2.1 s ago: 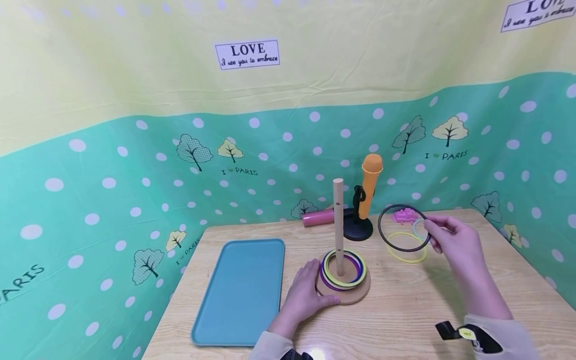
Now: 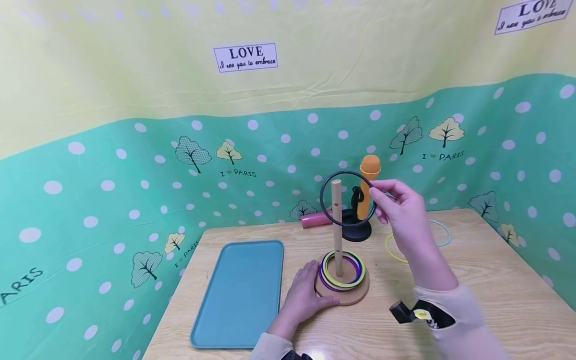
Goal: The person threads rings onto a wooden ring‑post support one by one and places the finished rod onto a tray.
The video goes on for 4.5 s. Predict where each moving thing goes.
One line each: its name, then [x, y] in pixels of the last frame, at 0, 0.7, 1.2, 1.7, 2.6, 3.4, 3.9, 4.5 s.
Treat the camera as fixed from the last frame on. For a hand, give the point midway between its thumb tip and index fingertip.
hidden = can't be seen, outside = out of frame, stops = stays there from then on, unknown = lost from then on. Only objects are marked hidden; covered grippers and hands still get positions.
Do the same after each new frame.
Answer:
black ring: [348, 198] [344, 219] [345, 240] [346, 252] [343, 264] stops
right hand: [367, 188] [359, 209] [360, 230] [359, 241] [356, 255] [356, 258] [365, 249] [395, 234]

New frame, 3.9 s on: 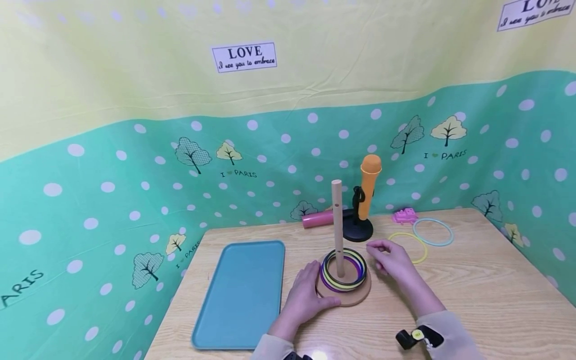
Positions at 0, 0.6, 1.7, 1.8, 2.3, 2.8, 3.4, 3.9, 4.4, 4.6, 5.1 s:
yellow ring: [407, 248] [407, 248] [407, 248] [407, 248] [407, 248] [405, 250] [407, 256] [408, 256] [406, 248] [404, 243] [398, 233]
right hand: [366, 249] [397, 234] [426, 242] [425, 243] [423, 245] [421, 249] [421, 250] [423, 249] [421, 239] [419, 234] [414, 221]

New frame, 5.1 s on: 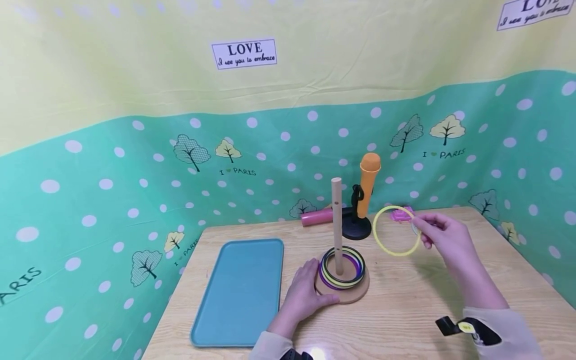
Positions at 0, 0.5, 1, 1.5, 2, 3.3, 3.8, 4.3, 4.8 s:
yellow ring: [397, 231] [392, 222] [382, 214] [367, 207] [350, 200] [338, 216] [340, 233] [343, 248] [344, 258]
right hand: [413, 220] [409, 211] [401, 202] [387, 195] [371, 189] [355, 207] [356, 225] [358, 238] [356, 248]

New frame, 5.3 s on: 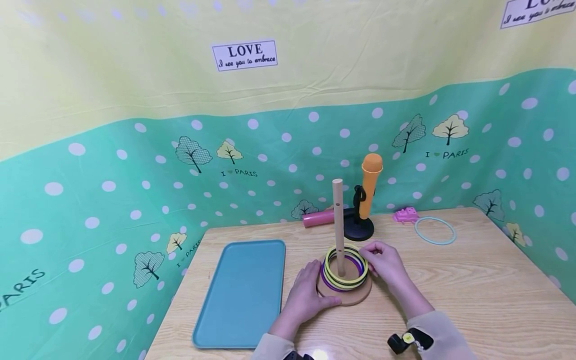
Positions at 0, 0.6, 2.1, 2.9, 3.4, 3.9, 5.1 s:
light blue ring: [436, 230] [436, 230] [436, 230] [436, 230] [436, 230] [436, 231] [430, 245]
right hand: [358, 254] [358, 254] [395, 228] [445, 228] [457, 233] [457, 235] [452, 244]

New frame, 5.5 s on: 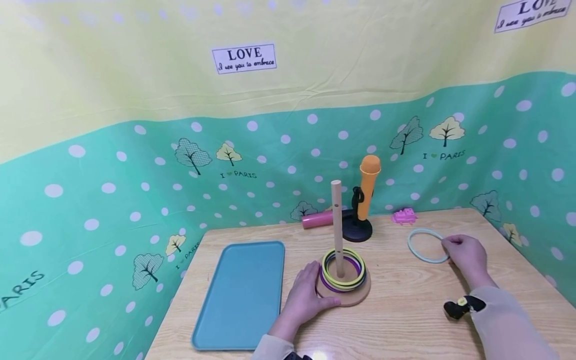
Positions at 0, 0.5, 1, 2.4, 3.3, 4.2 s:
light blue ring: [428, 245] [423, 246] [409, 231] [375, 207] [342, 200] [342, 229]
right hand: [449, 243] [444, 241] [425, 222] [389, 192] [358, 188] [357, 219]

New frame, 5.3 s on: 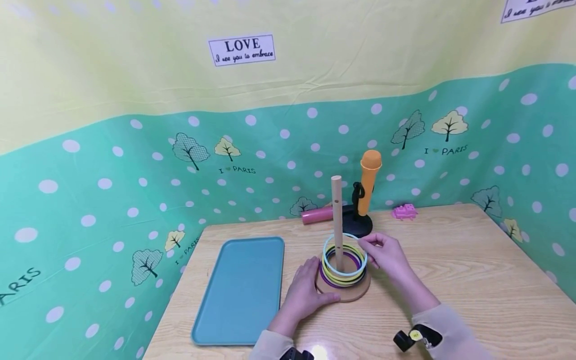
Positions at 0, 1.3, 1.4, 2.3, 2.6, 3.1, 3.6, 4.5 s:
right hand: [358, 243] [356, 251] [356, 251] [357, 251] [358, 249] [361, 243] [355, 241] [339, 240]

